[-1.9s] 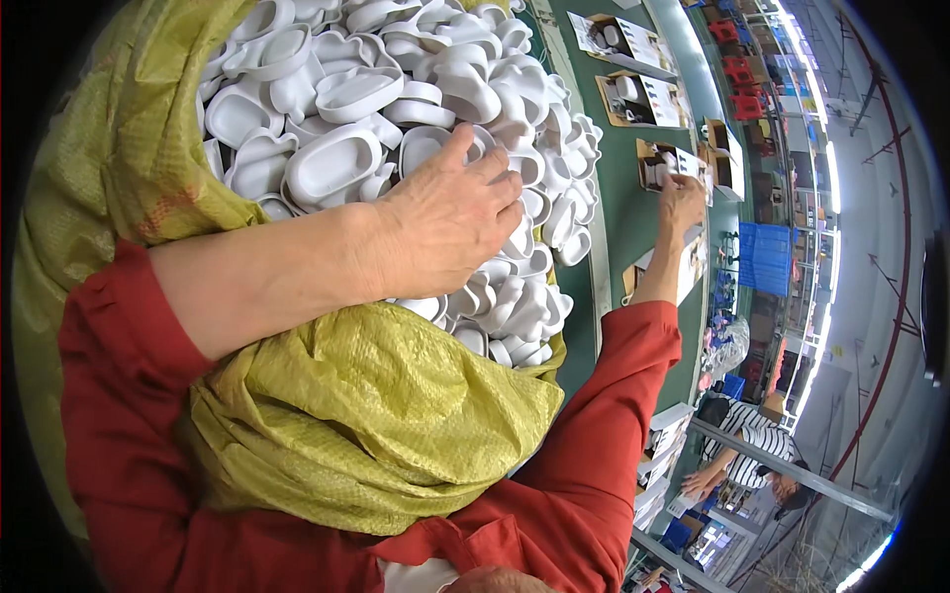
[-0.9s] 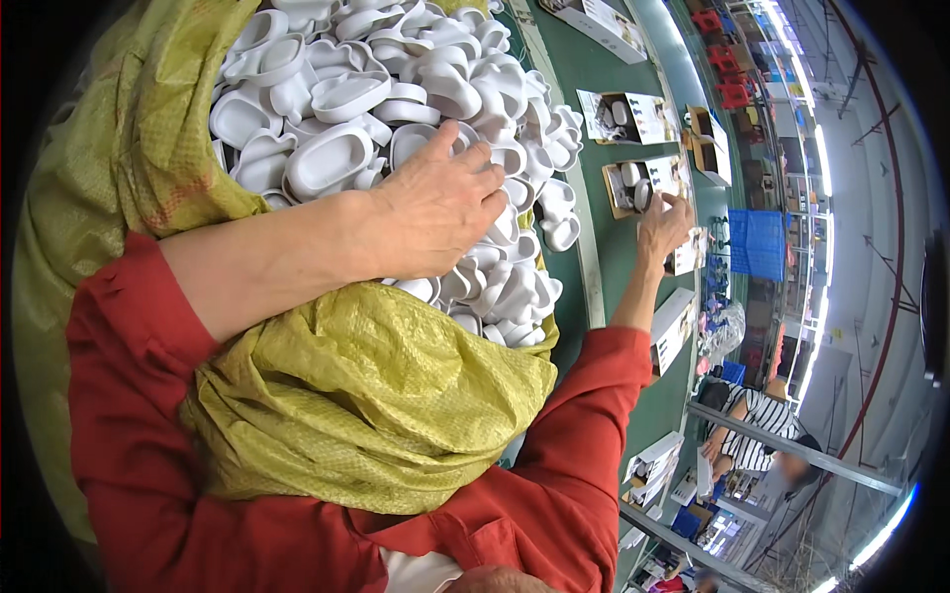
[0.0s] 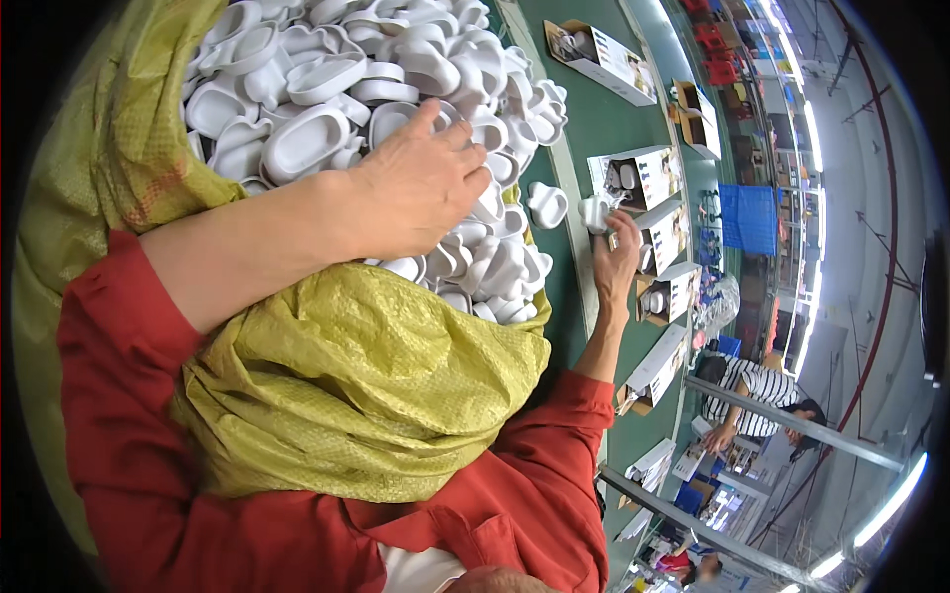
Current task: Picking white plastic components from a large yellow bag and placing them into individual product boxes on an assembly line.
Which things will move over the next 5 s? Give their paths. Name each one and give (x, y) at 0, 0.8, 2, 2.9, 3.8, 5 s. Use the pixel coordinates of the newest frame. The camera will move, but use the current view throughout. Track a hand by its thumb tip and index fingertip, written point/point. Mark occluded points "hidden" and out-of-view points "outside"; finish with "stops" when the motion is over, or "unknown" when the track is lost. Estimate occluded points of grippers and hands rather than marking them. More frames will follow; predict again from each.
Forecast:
white plastic component: (597, 215) (637, 259) hidden hidden hidden hidden
white plastic component: hidden hidden hidden hidden (599, 222) (611, 268)
left hand: (447, 202)/(467, 174) (449, 205)/(475, 170) (447, 205)/(475, 170) (419, 277)/(441, 171) (432, 242)/(468, 164) (426, 239)/(459, 167)
right hand: (602, 234)/(608, 218) (629, 264)/(632, 270) (545, 210)/(557, 204) (569, 125)/(579, 119) (613, 217)/(623, 208) (600, 271)/(610, 271)

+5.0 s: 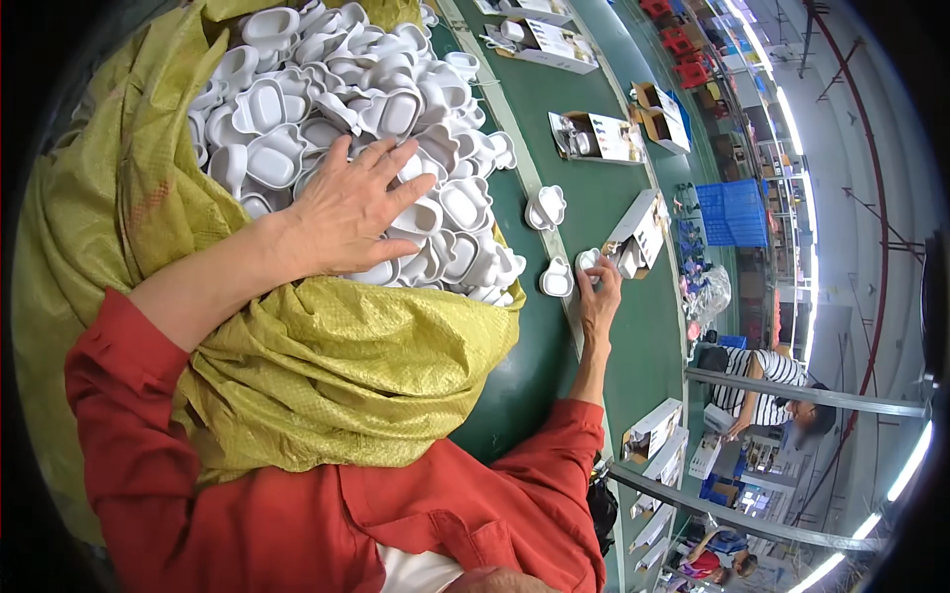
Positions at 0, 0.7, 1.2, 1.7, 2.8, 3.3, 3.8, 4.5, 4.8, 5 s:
white plastic component: (589, 265) (599, 204) hidden hidden hidden hidden hidden hidden hidden hidden
white plastic component: (551, 203) (551, 203) (552, 133) hidden hidden hidden hidden hidden hidden hidden
white plastic component: (537, 215) (537, 215) (537, 215) (527, 193) hidden hidden hidden hidden hidden hidden
white plastic component: (557, 277) (557, 277) (557, 277) (557, 277) (556, 278) (529, 187) (569, 131) hidden hidden hidden
white plastic component: hidden hidden hidden hidden hidden hidden hidden (540, 133) (582, 162) hidden
left hand: (403, 242)/(424, 175) (408, 245)/(427, 179) (404, 246)/(423, 179) (405, 244)/(423, 178) (412, 257)/(429, 184) (410, 252)/(433, 179) (431, 201)/(441, 128) (418, 156)/(427, 100) (406, 118)/(413, 85) (399, 112)/(402, 81)
right hand: (579, 270)/(589, 269) (593, 203)/(604, 199) (552, 155)/(561, 156) (525, 201)/(538, 197) (545, 287)/(562, 281) (526, 203)/(533, 201) (569, 144)/(576, 143) (532, 147)/(539, 143) (581, 153)/(591, 151) (501, 128)/(512, 112)

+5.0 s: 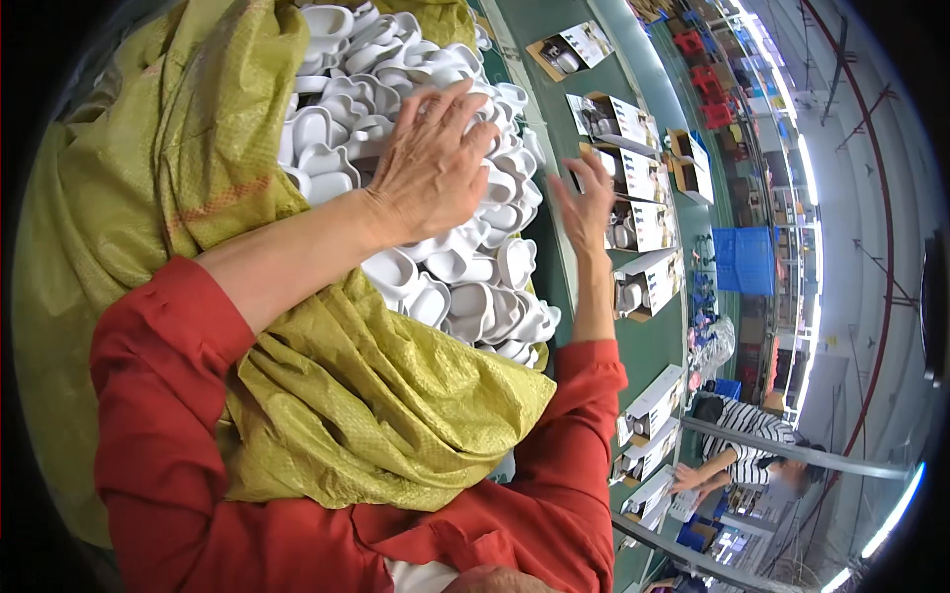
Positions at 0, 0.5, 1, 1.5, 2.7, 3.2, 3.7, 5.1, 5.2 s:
white plastic component: hidden hidden (534, 309) (627, 256) hidden hidden hidden hidden hidden
white plastic component: hidden hidden hidden hidden hidden (550, 216) (550, 216) (607, 190) (605, 195)
left hand: (482, 162)/(489, 131) (490, 170)/(485, 140) (487, 169)/(487, 143) (486, 171)/(484, 145) (493, 174)/(486, 152) (539, 150)/(526, 129) (406, 129)/(413, 64) (421, 131)/(444, 78) (422, 134)/(444, 80)
right hand: (559, 179)/(572, 164) (624, 226)/(637, 228) (526, 330)/(535, 310) (615, 259)/(623, 256) (594, 269)/(608, 257) (566, 228)/(569, 227) (569, 198)/(579, 195) (612, 196)/(617, 197) (618, 194)/(627, 191)

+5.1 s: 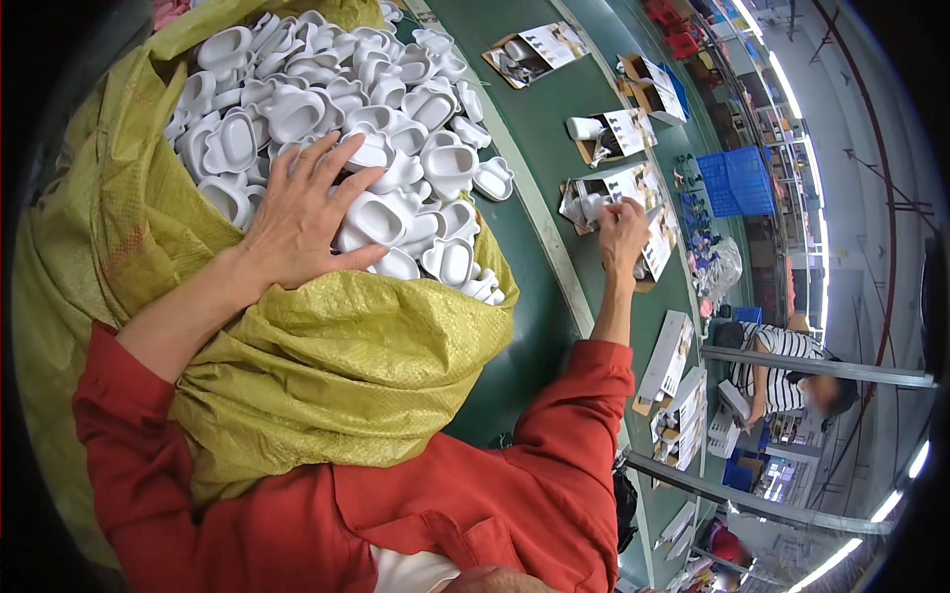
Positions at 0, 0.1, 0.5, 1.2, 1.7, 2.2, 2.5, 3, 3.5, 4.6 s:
white plastic component: (493, 178) (493, 178) (548, 172) hidden hidden hidden hidden hidden hidden hidden
white plastic component: hidden hidden hidden hidden (505, 154) (591, 196) hidden hidden hidden hidden
white plastic component: hidden hidden hidden hidden hidden (529, 162) (530, 173) (565, 120) hidden hidden
white plastic component: hidden hidden hidden hidden hidden (422, 19) (422, 19) (422, 19) (407, 37) hidden
white plastic component: hidden hidden hidden hidden (465, 113) (465, 113) (465, 113) (465, 113) (465, 113) (482, 97)
left hand: (369, 246)/(371, 168) (371, 250)/(372, 171) (359, 244)/(363, 170) (366, 237)/(371, 160) (403, 117)/(416, 74) (310, 133)/(326, 98) (269, 123)/(273, 87) (282, 112)/(282, 91) (287, 115)/(285, 94) (290, 119)/(288, 100)
right hand: (603, 212)/(609, 210) (610, 209)/(619, 203) (541, 190)/(550, 188) (476, 234)/(461, 213) (505, 167)/(507, 163) (595, 190)/(603, 197) (527, 182)/(541, 175) (540, 115)/(551, 113) (510, 146)/(515, 142) (475, 104)/(483, 94)

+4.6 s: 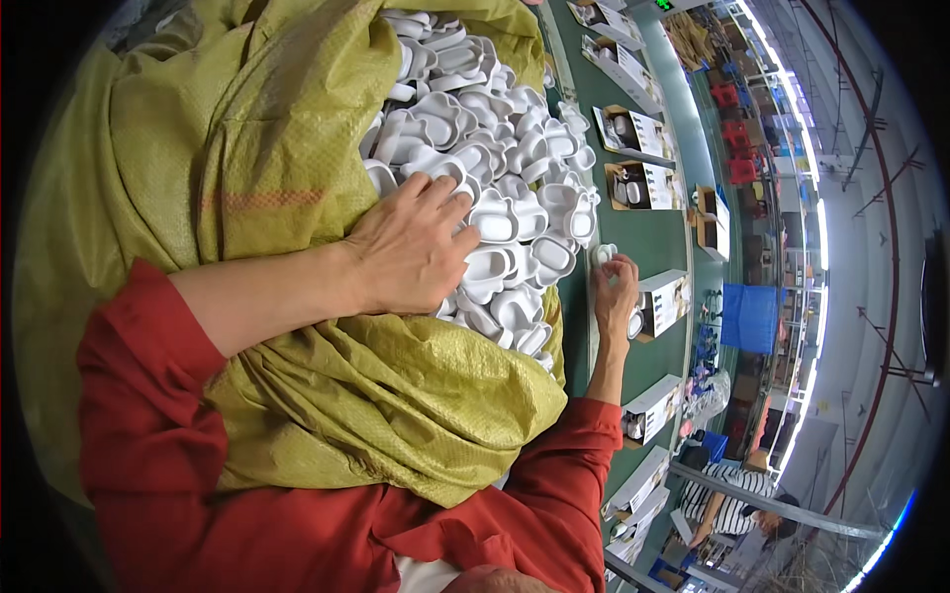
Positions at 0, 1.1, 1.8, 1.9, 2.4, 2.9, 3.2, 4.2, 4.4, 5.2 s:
white plastic component: hidden hidden (591, 207) (591, 207) (598, 214) (644, 202) hidden hidden hidden hidden
white plastic component: hidden hidden hidden hidden hidden hidden hidden (568, 150) (566, 157) (626, 219)
right hand: (597, 267)/(608, 261) (635, 236)/(640, 236) (609, 200)/(617, 201) (625, 190)/(632, 193) (598, 234)/(603, 226) (633, 206)/(639, 207) (633, 191)/(642, 187) (558, 150)/(566, 138) (554, 162)/(557, 146) (624, 231)/(630, 225)

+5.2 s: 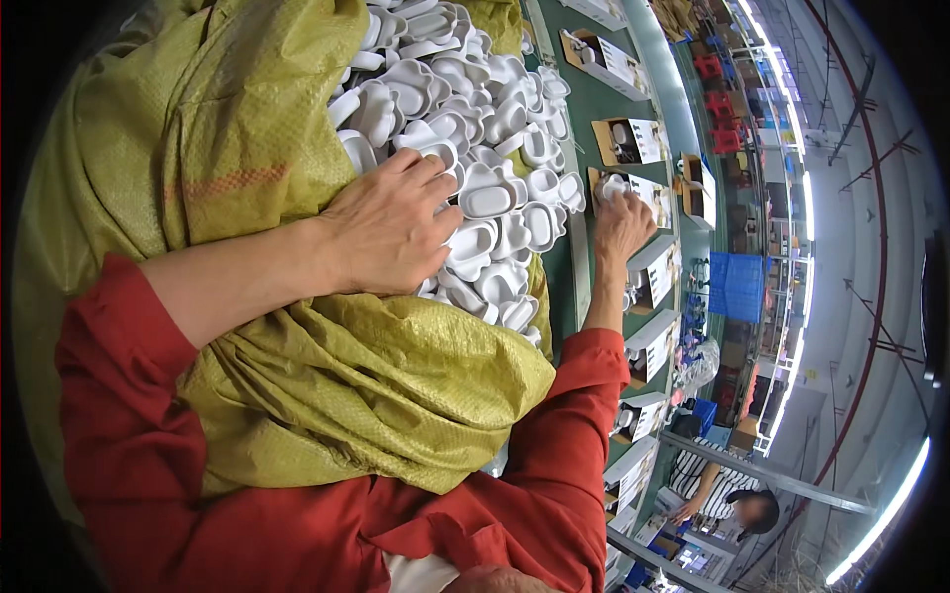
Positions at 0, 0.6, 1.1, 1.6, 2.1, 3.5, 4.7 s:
white plastic component: (612, 188) (621, 262) hidden hidden hidden hidden hidden
white plastic component: (572, 190) (579, 185) (632, 248) (632, 294) hidden hidden hidden
white plastic component: hidden hidden (567, 193) (575, 196) (623, 227) hidden hidden
white plastic component: hidden hidden hidden hidden hidden (548, 141) (604, 193)
right hand: (609, 201)/(615, 194) (568, 207)/(575, 200) (629, 250)/(630, 245) (565, 197)/(564, 187) (613, 210)/(621, 205) (589, 150)/(599, 147) (596, 211)/(605, 208)

